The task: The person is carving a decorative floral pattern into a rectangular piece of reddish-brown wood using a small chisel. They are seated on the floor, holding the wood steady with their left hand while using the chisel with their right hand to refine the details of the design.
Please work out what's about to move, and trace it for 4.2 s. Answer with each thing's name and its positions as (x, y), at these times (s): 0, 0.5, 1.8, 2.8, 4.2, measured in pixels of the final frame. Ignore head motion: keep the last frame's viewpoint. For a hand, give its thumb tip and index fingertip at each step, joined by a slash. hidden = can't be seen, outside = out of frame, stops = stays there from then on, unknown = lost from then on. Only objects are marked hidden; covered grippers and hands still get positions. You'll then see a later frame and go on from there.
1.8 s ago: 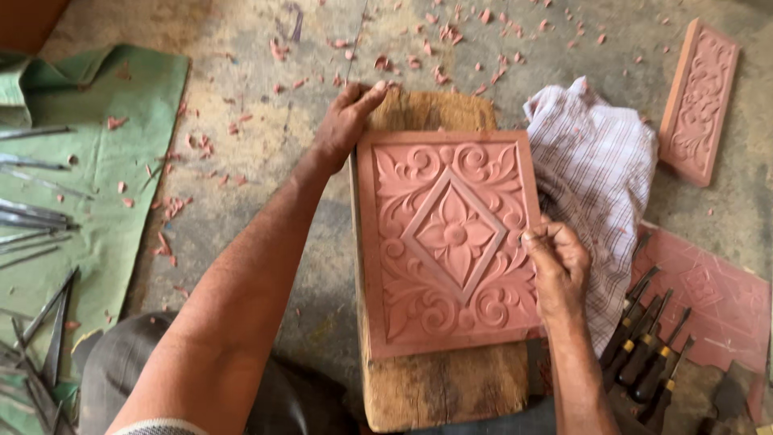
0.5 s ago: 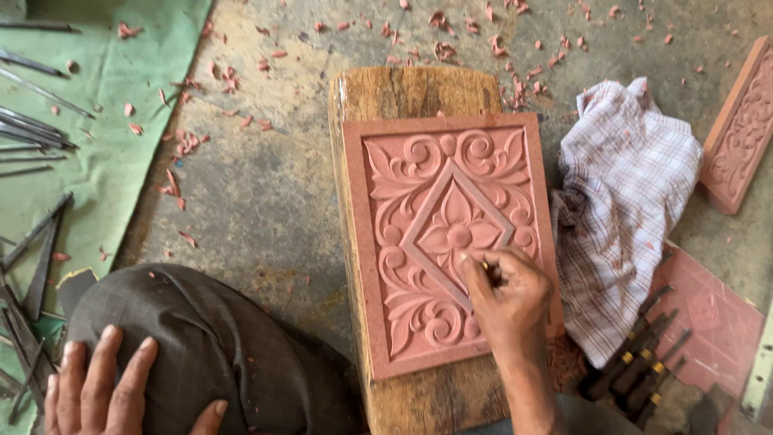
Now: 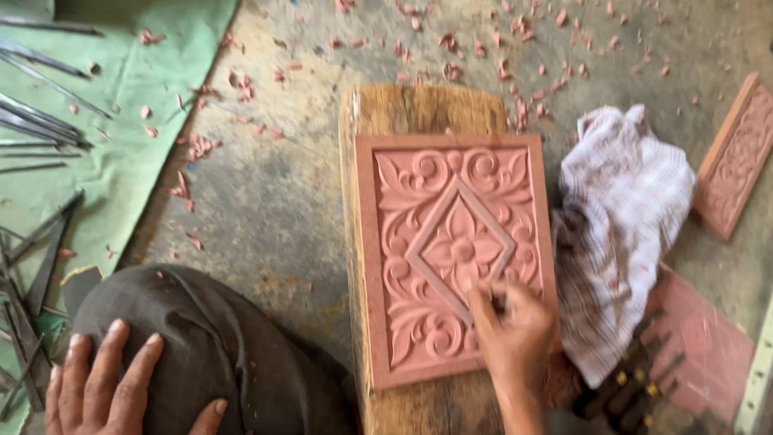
small folded piece of sandpaper: (493, 297) (488, 278) (463, 259) (461, 277) (465, 259)
right hand: (470, 281)/(474, 275) (486, 277)/(492, 266) (474, 288)/(468, 254) (475, 292)/(465, 262) (476, 284)/(472, 253)

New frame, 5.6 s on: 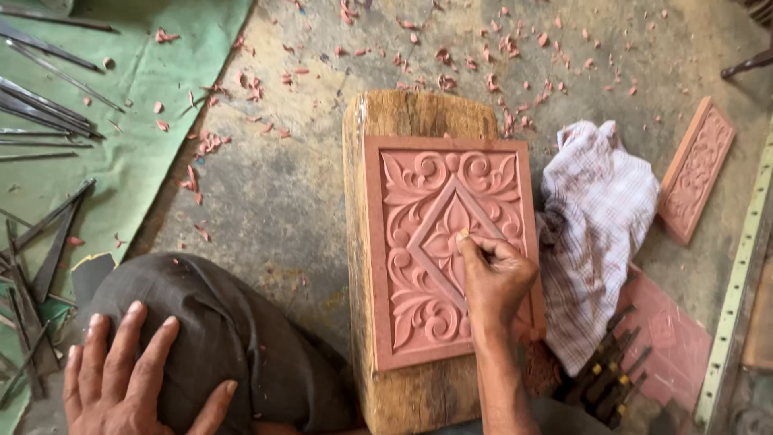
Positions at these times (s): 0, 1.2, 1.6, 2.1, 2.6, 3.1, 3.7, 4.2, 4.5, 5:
small folded piece of sandpaper: (469, 237) (472, 241) (475, 267) (468, 252) (466, 265) (467, 253) (480, 252) (474, 252) (466, 241) (461, 239)

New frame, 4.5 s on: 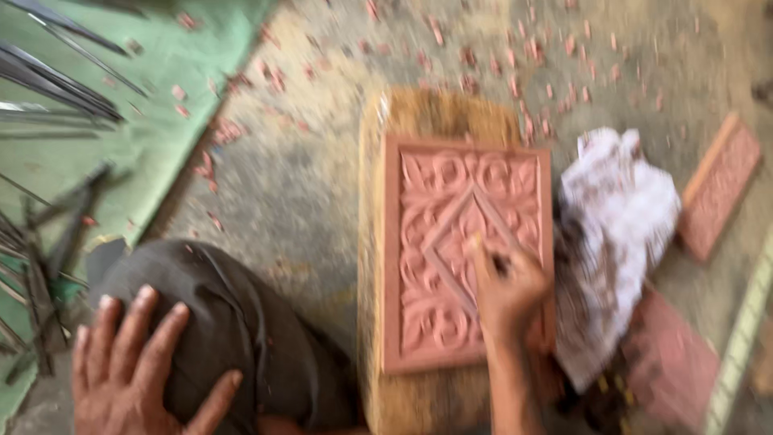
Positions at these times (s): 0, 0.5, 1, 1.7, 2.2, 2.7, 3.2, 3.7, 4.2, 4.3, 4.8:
small folded piece of sandpaper: (482, 244) (477, 242) (483, 245) (469, 261) (475, 261) (480, 264) (479, 249) (480, 242) (477, 252) (478, 249) (484, 251)
left hand: (229, 375)/(175, 316) (226, 378)/(171, 317) (224, 386)/(171, 322) (416, 328)/(368, 211) (415, 326)/(371, 214) (421, 331)/(380, 217) (376, 248)/(359, 201) (375, 240)/(359, 198) (375, 243)/(358, 200) (378, 248)/(360, 206) (384, 252)/(367, 209)
right hand: (479, 252)/(491, 263) (474, 248)/(482, 266) (474, 248)/(479, 255) (463, 259)/(473, 257) (468, 258)/(476, 258) (476, 259)/(484, 267) (479, 253)/(483, 257) (476, 244)/(483, 249) (470, 251)/(475, 254) (471, 250)/(477, 252) (484, 246)/(484, 246)

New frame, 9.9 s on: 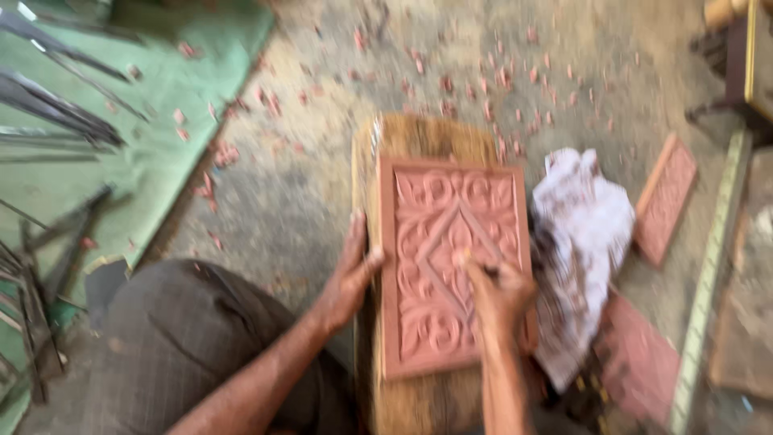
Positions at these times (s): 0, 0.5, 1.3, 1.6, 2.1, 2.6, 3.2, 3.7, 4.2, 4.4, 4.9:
left hand: (382, 255)/(362, 218) (376, 251)/(357, 213) (375, 250)/(358, 213) (377, 258)/(361, 221) (375, 253)/(358, 216) (373, 256)/(356, 219) (374, 251)/(356, 214) (372, 248)/(355, 210) stops
right hand: (467, 251)/(469, 248) (464, 255)/(469, 255) (462, 255)/(469, 258) (464, 272)/(470, 273) (462, 267)/(469, 272) (459, 257)/(462, 261) (460, 260)/(461, 262) (461, 258)/(463, 264) (462, 255)/(464, 258) (459, 248)/(470, 260) (463, 247)/(464, 251)

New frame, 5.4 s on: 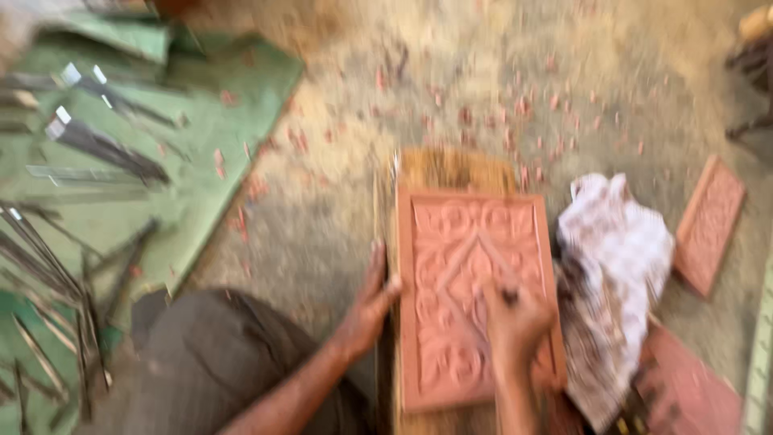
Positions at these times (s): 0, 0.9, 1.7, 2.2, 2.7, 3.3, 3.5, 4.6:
small folded piece of sandpaper: (493, 284) (487, 274) (485, 266) (500, 276) (506, 268) (469, 263) (455, 268) (356, 318)
left hand: (402, 282)/(381, 248) (400, 263)/(382, 227) (396, 255)/(378, 221) (409, 261)/(390, 225) (413, 257)/(396, 222) (393, 297)/(393, 283) (379, 301)/(382, 289) unknown
right hand: (484, 280)/(487, 284) (486, 270)/(491, 268) (486, 264)/(492, 269) (498, 268)/(504, 280) (507, 264)/(511, 267) (469, 261)/(472, 269) (453, 261)/(458, 269) (363, 309)/(371, 315)

